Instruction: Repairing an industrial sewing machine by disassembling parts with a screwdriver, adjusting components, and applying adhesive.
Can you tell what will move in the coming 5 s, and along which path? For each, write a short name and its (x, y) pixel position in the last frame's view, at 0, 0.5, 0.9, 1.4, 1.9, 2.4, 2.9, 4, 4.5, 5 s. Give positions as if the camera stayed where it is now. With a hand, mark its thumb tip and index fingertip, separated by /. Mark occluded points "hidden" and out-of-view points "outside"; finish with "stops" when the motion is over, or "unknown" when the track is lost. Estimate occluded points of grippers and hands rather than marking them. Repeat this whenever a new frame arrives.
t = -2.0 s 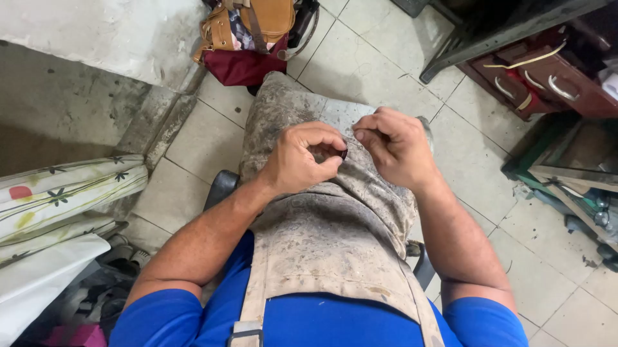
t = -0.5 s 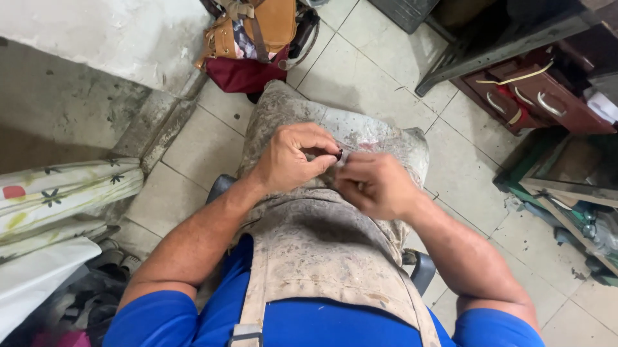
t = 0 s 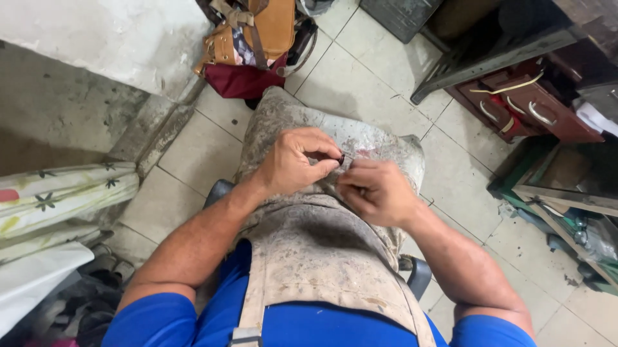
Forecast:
small dark bobbin: (341, 158) (344, 158) (345, 161) (349, 161) (348, 163) (350, 164) (349, 161) (354, 159) stops
left hand: (337, 162)/(339, 153) (341, 161)/(344, 154) (342, 166)/(344, 156) (345, 164)/(348, 156) (344, 167)/(347, 158) (347, 167)/(350, 158) (345, 165)/(348, 156) (350, 161)/(353, 154) stops
right hand: (343, 190)/(338, 189) (342, 185)/(335, 187) (355, 151)/(346, 153) (358, 148)/(354, 151) (360, 154)/(354, 156) (359, 153)/(353, 156) (358, 148)/(353, 154) (349, 187)/(342, 190) (346, 184)/(342, 187) (353, 187)/(346, 190)

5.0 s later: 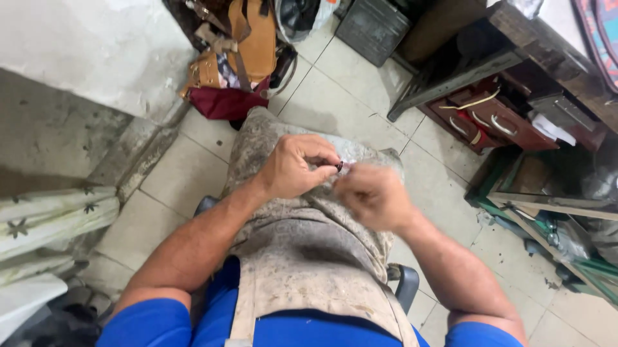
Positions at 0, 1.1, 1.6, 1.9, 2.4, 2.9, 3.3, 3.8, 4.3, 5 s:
small dark bobbin: (339, 167) (337, 168) (365, 121) (375, 86) (378, 48) (398, 27) (413, 28) (429, 7) outside outside
left hand: (336, 169)/(339, 164) (334, 171)/(337, 161) (364, 123)/(365, 114) (371, 88)/(375, 79) (374, 50)/(377, 41) (395, 30)/(398, 20) (405, 30)/(412, 22) (421, 10)/(428, 0) outside outside
right hand: (338, 193)/(332, 196) (350, 150)/(345, 157) (376, 120)/(373, 127) (387, 78)/(383, 85) (384, 64)/(371, 62) (386, 57)/(383, 56) (424, 21)/(422, 30) outside outside outside

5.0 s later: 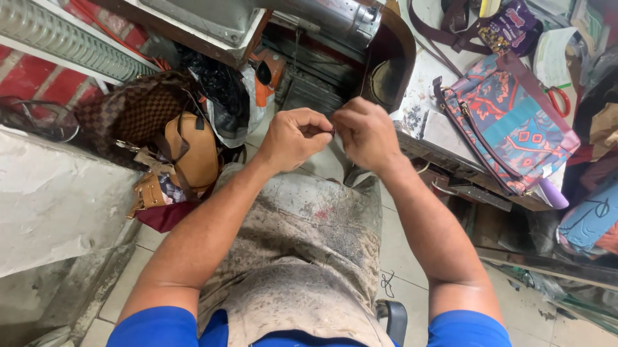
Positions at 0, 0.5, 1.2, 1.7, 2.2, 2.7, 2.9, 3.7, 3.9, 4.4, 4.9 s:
small dark bobbin: (332, 131) (334, 123) (313, 143) (311, 148) (307, 164) (307, 161) (307, 158) (299, 150) (295, 156) (296, 191) (319, 229)
red-handled scissors: (556, 96) (556, 96) (556, 96) (556, 96) (569, 89) (582, 82) (617, 83) (371, 118) (381, 135) (445, 118) (518, 98)
left hand: (327, 137)/(330, 128) (330, 131)/(331, 123) (310, 147)/(315, 133) (310, 150)/(312, 141) (307, 165)/(309, 157) (305, 164)/(309, 159) (306, 160)/(310, 156) (296, 157)/(300, 148) (290, 165)/(294, 155) (292, 194)/(299, 189) (316, 236)/(316, 223)
right hand: (336, 121)/(334, 122) (344, 112)/(341, 114) (364, 176)/(378, 157) (560, 201)/(575, 193) (561, 101)/(556, 91) (571, 92)/(600, 89) outside (353, 117)/(349, 116) (359, 135)/(369, 125) unknown

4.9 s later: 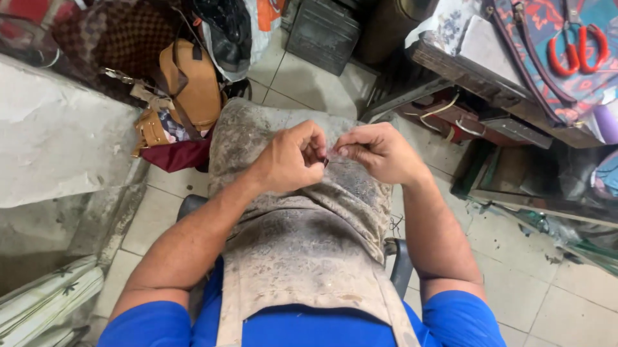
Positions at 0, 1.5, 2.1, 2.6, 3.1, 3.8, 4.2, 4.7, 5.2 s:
small dark bobbin: (325, 161) hidden (506, 5) stops
yellow and black screwdriver: hidden hidden (616, 116) (616, 116) (560, 134) outside outside outside outside
small metal tool drawer: (517, 130) (517, 130) (517, 147) (530, 151) stops
left hand: (321, 168)/(321, 153) (508, 3)/(517, 2) (485, 7)/outside (390, 54)/(401, 42) (379, 59)/(387, 48) outside outside outside outside
right hand: (338, 151)/(330, 146) (560, 126)/(579, 128) (519, 160)/(525, 174) (520, 181)/(548, 197) (533, 176)/(536, 173) (507, 19)/(503, 11) outside outside/(477, 18) outside/(483, 13)

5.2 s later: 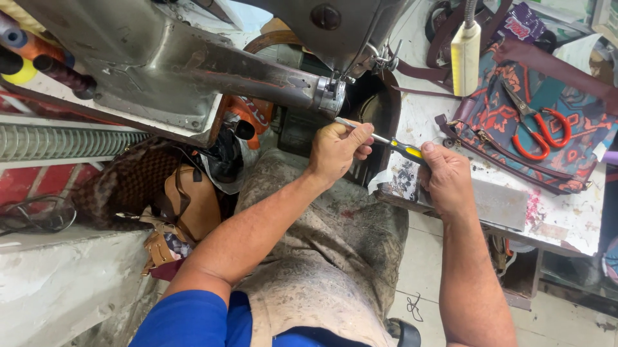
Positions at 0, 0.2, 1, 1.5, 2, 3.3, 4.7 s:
yellow and black screwdriver: (398, 146) (397, 145) (394, 146) (400, 136) (403, 126) (405, 124) (416, 113)
left hand: (371, 125)/(368, 133) (370, 125)/(368, 133) (368, 127)/(366, 135) (336, 124)/(319, 72) (340, 118)/(316, 88) (347, 118)/(321, 83) (316, 136)/(310, 124)
right hand: (428, 142)/(421, 169) (427, 141)/(420, 168) (425, 141)/(418, 165) (419, 133)/(413, 144) (410, 145)/(413, 130) (408, 146)/(412, 127) (428, 110)/(421, 116)

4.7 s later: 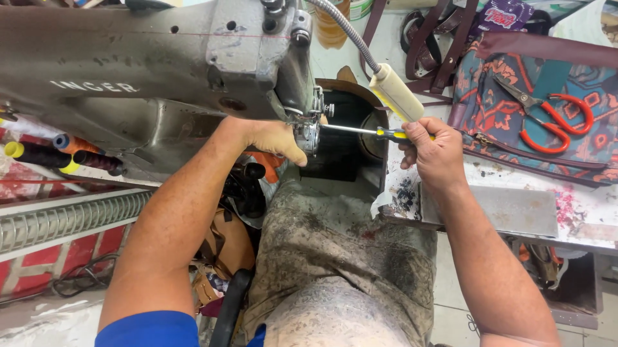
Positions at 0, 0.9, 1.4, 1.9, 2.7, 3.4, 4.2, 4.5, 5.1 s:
yellow and black screwdriver: (383, 133) (381, 132) (380, 130) (379, 132) (496, 117) (504, 146) stops
round metal bobbin cover: (315, 138) (315, 138) (315, 138) (315, 138) (315, 138) (311, 139) (363, 177) (468, 182) (469, 181)
left hand: (304, 169)/(302, 156) (302, 164)/(299, 156) (301, 170)/(295, 162) (305, 169)/(298, 154) (307, 165)/(288, 154) (311, 169)/(300, 123) (306, 157)/(295, 147) (323, 155)/(330, 142) (302, 160)/(310, 117)
right hand: (409, 122)/(406, 129) (405, 123)/(403, 129) (399, 118)/(408, 109) (402, 128)/(405, 125) (503, 130)/(505, 141) (317, 155)/(325, 127) (370, 171)/(371, 157) (474, 171)/(479, 156) (309, 145)/(317, 132)

